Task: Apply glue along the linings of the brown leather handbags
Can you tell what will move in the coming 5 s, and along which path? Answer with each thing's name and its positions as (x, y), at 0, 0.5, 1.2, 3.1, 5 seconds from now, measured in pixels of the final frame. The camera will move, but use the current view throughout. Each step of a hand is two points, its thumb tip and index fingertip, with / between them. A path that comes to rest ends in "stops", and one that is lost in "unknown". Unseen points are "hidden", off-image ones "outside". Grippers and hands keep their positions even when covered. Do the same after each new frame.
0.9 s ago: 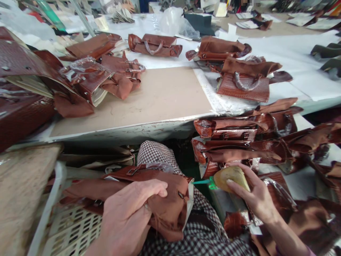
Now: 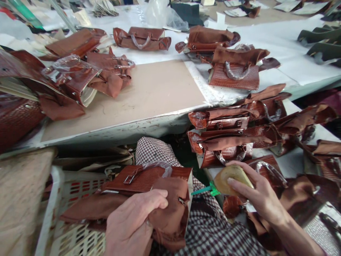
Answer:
yellow glue bottle with green nozzle: (231, 181) (237, 201) (234, 185) hidden hidden
brown leather handbag: (143, 199) (146, 204) (146, 197) (111, 178) hidden
left hand: (147, 214)/(163, 207) (149, 211)/(164, 208) (153, 206)/(166, 203) (97, 127)/(103, 129) unknown
right hand: (228, 179)/(228, 168) (236, 197)/(230, 180) (233, 183)/(232, 172) unknown

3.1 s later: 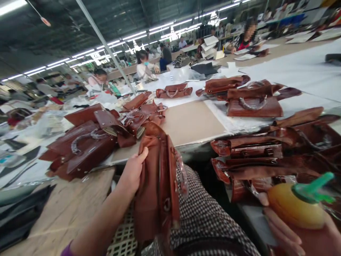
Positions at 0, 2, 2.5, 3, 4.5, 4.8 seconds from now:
yellow glue bottle with green nozzle: hidden hidden hidden (265, 175) (237, 155) (238, 160)
brown leather handbag: (157, 186) hidden hidden (176, 177) (184, 183) (185, 185)

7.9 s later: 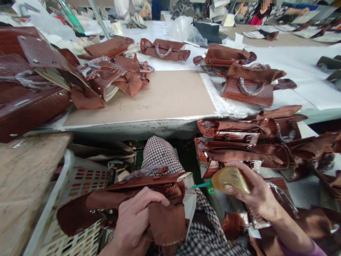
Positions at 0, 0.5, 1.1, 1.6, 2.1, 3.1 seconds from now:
yellow glue bottle with green nozzle: (229, 181) (229, 180) (231, 174) (234, 186) (242, 192) (240, 218)
brown leather handbag: (137, 203) (139, 200) (139, 199) (140, 204) (141, 206) (142, 211)
left hand: (158, 213)/(165, 216) (160, 210)/(166, 212) (160, 208)/(165, 213) (153, 222)/(163, 226) unknown
right hand: (226, 184)/(226, 168) (227, 183)/(227, 168) (228, 177)/(231, 163) (232, 183)/(232, 172) (239, 193)/(242, 178) (239, 213)/(234, 195)

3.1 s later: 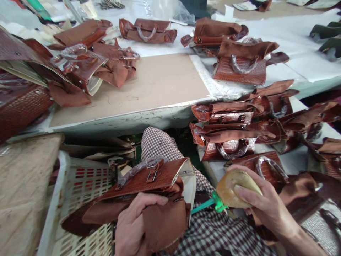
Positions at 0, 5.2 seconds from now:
yellow glue bottle with green nozzle: (236, 189) (235, 126)
brown leather handbag: (143, 196) (187, 52)
brown leather handbag: (83, 70) (153, 190)
left hand: (155, 207)/(164, 209) (139, 140)/(136, 149)
right hand: (235, 185)/(230, 170) (243, 121)/(221, 119)

